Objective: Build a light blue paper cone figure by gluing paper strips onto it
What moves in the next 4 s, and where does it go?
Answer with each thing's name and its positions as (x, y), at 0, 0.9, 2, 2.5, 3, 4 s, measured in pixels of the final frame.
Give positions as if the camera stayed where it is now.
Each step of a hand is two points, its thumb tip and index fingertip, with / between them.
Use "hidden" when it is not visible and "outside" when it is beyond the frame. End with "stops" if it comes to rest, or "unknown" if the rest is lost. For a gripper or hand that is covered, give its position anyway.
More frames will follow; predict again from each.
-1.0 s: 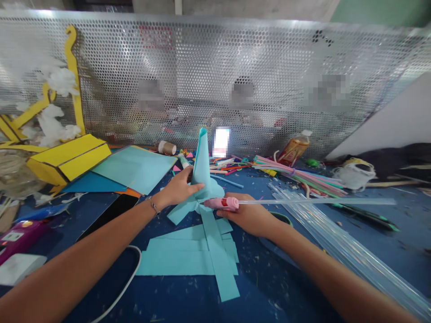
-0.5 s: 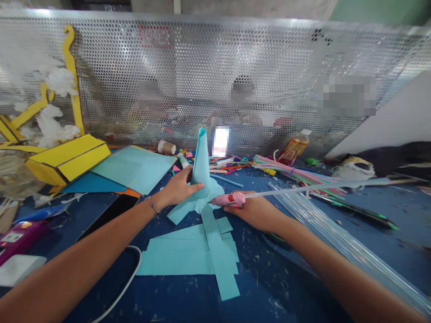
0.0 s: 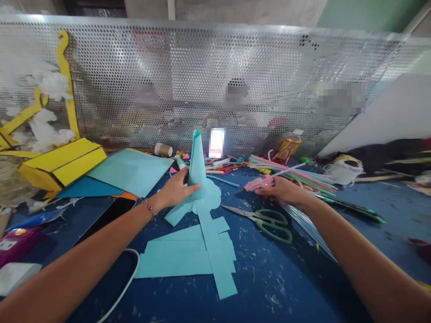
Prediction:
light blue paper cone figure: (198, 175) (189, 165) (198, 174) stops
light blue paper strip: (215, 249) (221, 242) (218, 197) (213, 200) (206, 213) (207, 221)
left hand: (200, 186)/(198, 171) (194, 170)/(191, 163) (201, 184)/(199, 172) (199, 186)/(198, 174) (188, 208)/(181, 207) (187, 223)/(191, 215)
right hand: (254, 189)/(262, 193) (224, 226)/(209, 225) (221, 200)/(216, 177) (223, 205)/(206, 197) (215, 206)/(202, 205) (215, 213)/(198, 215)

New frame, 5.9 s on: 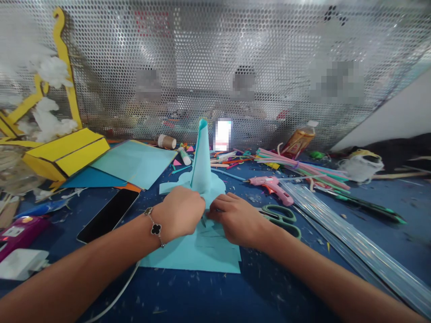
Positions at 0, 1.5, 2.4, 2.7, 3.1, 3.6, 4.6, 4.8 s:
light blue paper cone figure: (201, 167) (204, 167) (200, 161) (200, 165) (200, 155) stops
light blue paper strip: (208, 222) (211, 215) (175, 199) (173, 200) (172, 200) (172, 200) hidden hidden
light blue paper strip: (201, 225) (201, 225) (201, 225) (199, 227) (198, 227) (199, 228) (227, 190) (232, 168)
left hand: (191, 214)/(194, 213) (196, 210)/(201, 213) (200, 169)/(202, 145) (205, 170)/(197, 142) (188, 145)/(181, 130) (194, 149)/(191, 136) (225, 161)/(219, 157) (222, 164)/(218, 161)
right hand: (220, 220)/(206, 219) (215, 260)/(218, 259) (242, 194)/(246, 200) (216, 237)/(210, 215) (214, 237)/(213, 218) (219, 237)/(218, 220) (227, 197)/(233, 197) (232, 190)/(233, 192)

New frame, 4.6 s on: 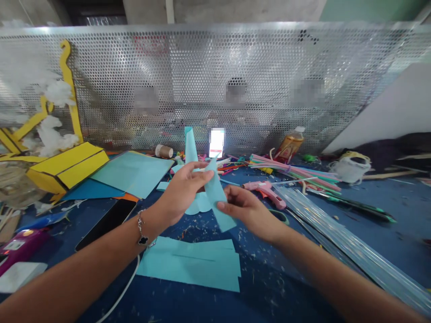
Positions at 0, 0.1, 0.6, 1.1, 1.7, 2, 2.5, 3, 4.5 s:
pink hot glue gun: (264, 189) (264, 189) hidden hidden (253, 170) (246, 179) (245, 179) (251, 176) (241, 186)
light blue paper strip: (218, 196) (222, 175) (203, 196) (198, 201) (196, 215) (198, 217) (198, 217) (198, 213) (197, 218)
left hand: (213, 169)/(209, 165) (211, 172)/(208, 169) (213, 180)/(214, 179) (210, 183)/(213, 184) (210, 189)/(215, 189) (211, 188)/(217, 192) (211, 188)/(218, 192) (208, 184)/(214, 187) (212, 188)/(212, 196)
right hand: (216, 203)/(223, 203) (222, 196)/(224, 197) (236, 189)/(245, 197) unknown

